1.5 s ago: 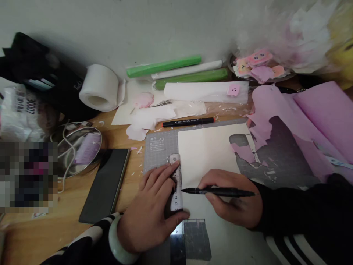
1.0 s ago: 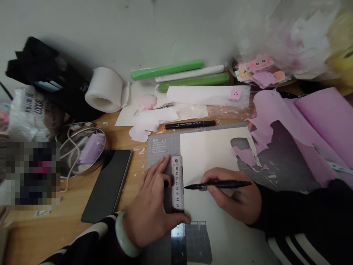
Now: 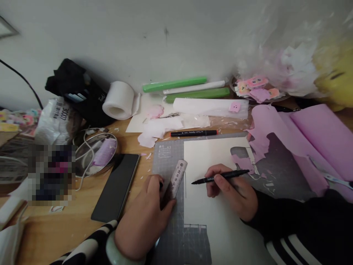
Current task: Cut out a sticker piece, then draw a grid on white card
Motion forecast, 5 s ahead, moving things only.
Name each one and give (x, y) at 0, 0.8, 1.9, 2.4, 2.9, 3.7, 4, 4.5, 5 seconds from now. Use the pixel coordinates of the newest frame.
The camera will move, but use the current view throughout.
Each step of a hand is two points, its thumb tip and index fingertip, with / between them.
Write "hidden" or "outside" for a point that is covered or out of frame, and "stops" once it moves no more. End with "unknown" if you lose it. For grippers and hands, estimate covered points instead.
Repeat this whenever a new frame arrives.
steel ruler: (170, 195) (176, 210) (207, 209) (205, 208) (204, 207) (206, 206) (205, 206) (206, 206) (219, 206)
black dual-tip marker pen: (221, 177) (221, 203) (226, 217) (222, 215) (222, 215) (222, 213) (223, 213) (223, 213) (257, 187)
small black pen cap: (161, 186) (154, 176) (167, 202) (170, 205) (171, 208) (171, 208) (171, 207) hidden hidden
left hand: (167, 198)/(165, 186) (172, 183)/(169, 170) (180, 199)/(173, 207) (178, 204)/(172, 212) (178, 204)/(174, 212) (179, 203)/(173, 212) (179, 202)/(174, 211) (183, 213)/(196, 207) (185, 215)/(197, 206)
right hand: (214, 173)/(206, 180) (203, 204)/(203, 202) (219, 210)/(214, 214) (218, 208)/(213, 219) (216, 209)/(212, 218) (217, 208)/(215, 218) (217, 207)/(214, 217) (215, 208)/(214, 218) (237, 187)/(225, 181)

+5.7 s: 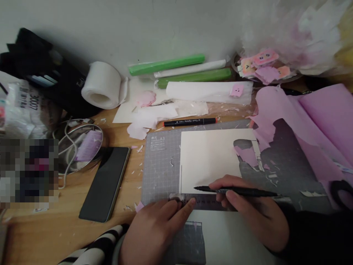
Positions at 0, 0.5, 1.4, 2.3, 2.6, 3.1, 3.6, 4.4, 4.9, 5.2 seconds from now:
steel ruler: (214, 202) (213, 202) (212, 203) (211, 202) (210, 203) (205, 205) (204, 205) (212, 203) (216, 203) (216, 203)
black dual-tip marker pen: (238, 191) (238, 195) (230, 193) (230, 192) (225, 191) (219, 197) (218, 196) (232, 198) (242, 200) (247, 202)
left hand: (180, 210)/(194, 200) (186, 219)/(194, 201) (187, 219)/(195, 200) (186, 220)/(194, 200) (182, 212)/(194, 201) (184, 212)/(194, 201) (183, 212)/(195, 200) (173, 217)/(192, 201) (174, 217)/(193, 201) (175, 214)/(194, 199)
right hand: (225, 190)/(213, 190) (223, 193)/(210, 193) (220, 194)/(210, 190) (220, 193)/(210, 190) (216, 194)/(211, 192) (211, 201)/(203, 197) (210, 201)/(202, 197) (222, 198)/(215, 197) (231, 199)/(223, 199) (234, 199)/(226, 200)

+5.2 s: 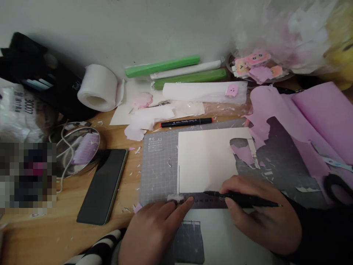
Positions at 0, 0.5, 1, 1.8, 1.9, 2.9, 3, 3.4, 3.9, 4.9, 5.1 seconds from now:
steel ruler: (214, 202) (214, 202) (215, 205) (217, 214) (217, 215) (210, 205) (210, 203) (203, 187) (204, 183) (211, 171) (211, 170)
black dual-tip marker pen: (243, 199) (244, 197) (258, 183) (239, 164) (240, 164) (246, 198) (244, 196) (223, 193) (225, 189) (233, 174) (234, 172)
left hand: (174, 213)/(192, 198) (174, 212)/(191, 199) (188, 226)/(193, 207) (194, 234)/(199, 215) (194, 232)/(198, 212) (179, 222)/(185, 202) (179, 220)/(184, 199) (177, 195)/(181, 178) (178, 192)/(181, 175) (179, 195)/(184, 178) (177, 194)/(184, 176)
right hand: (230, 197)/(222, 198) (232, 194)/(226, 197) (240, 180)/(235, 184) (233, 162)/(229, 165) (233, 162)/(229, 165) (230, 188)/(219, 187) (229, 187)/(217, 185) (215, 189)/(210, 191) (221, 187)/(211, 187) (231, 171)/(221, 171) (234, 171)/(222, 170)

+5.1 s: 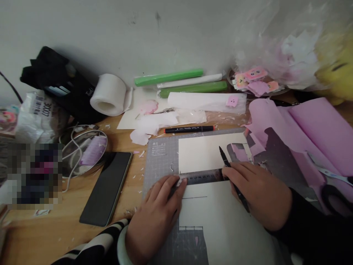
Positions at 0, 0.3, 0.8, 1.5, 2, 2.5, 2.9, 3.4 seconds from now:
steel ruler: (212, 176) (212, 176) (212, 176) (212, 175) (210, 177) (203, 177) (203, 178) (206, 177)
black dual-tip marker pen: (234, 179) (234, 179) (232, 179) (232, 178) (235, 173) (208, 165) (208, 166) (216, 165)
right hand: (234, 178)/(223, 177) (231, 178)/(223, 176) (229, 176)/(221, 176) (230, 176)/(222, 177) (219, 172)/(206, 165) (202, 166)/(200, 167) (200, 167)/(199, 168) (208, 164)/(209, 168)

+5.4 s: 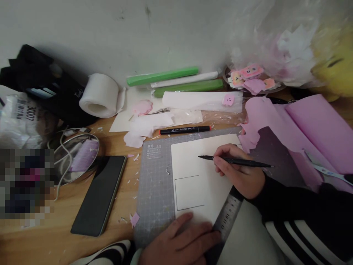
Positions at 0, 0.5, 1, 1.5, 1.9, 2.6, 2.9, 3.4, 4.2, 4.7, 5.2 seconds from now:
steel ruler: (226, 219) (199, 198) (167, 225) (187, 211) (193, 207) (195, 207) (195, 205) stops
black dual-tip marker pen: (234, 161) (241, 159) (249, 166) (234, 168) (232, 167) (229, 165) (230, 165) (229, 168) (230, 168) (230, 170) (233, 193)
small black pen cap: hidden (186, 254) (163, 237) (176, 209) (186, 204) (177, 206) (189, 222) (189, 218) stops
left hand: (206, 255)/(222, 253) (177, 233)/(181, 232) (159, 210)/(166, 224) (186, 211)/(180, 208) (203, 228)/(190, 206) outside/(186, 214) outside/(196, 218) outside/(197, 206) outside/(195, 208) outside/(194, 211) outside/(195, 208)
right hand: (215, 158)/(215, 159) (219, 154)/(220, 155) (224, 159)/(225, 161) (213, 164)/(213, 166) (212, 164)/(212, 167) (210, 164)/(213, 168) (210, 164)/(213, 168) (211, 167)/(213, 170) (211, 166)/(214, 171) (211, 168)/(213, 173) (212, 190)/(217, 198)

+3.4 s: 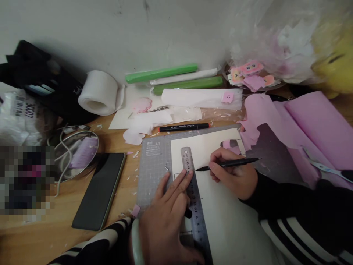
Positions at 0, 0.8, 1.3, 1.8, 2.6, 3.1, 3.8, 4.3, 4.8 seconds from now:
steel ruler: (195, 201) (196, 201) (196, 201) (196, 201) (196, 201) (196, 201) (177, 212) (177, 213) (183, 208)
black dual-tip marker pen: (228, 164) (228, 164) (228, 166) (231, 188) (228, 182) (231, 195) (235, 167) (234, 166) (231, 165)
small black pen cap: (188, 213) (189, 213) (190, 212) (190, 212) (190, 213) (190, 212) (173, 206) (173, 216) (174, 228)
left hand: (202, 264)/(195, 202) outside/(194, 204) outside/(193, 207) outside/(194, 204) (204, 264)/(193, 205) outside/(194, 203) (182, 199)/(169, 203) (184, 228)/(179, 230) (186, 212)/(176, 216)
right hand: (209, 164)/(212, 167) (210, 163)/(212, 167) (209, 165)/(211, 169) (211, 186)/(215, 193) (208, 177)/(211, 184) (210, 193)/(217, 200) (215, 166)/(221, 174) (213, 165)/(218, 172) (212, 165)/(216, 171)

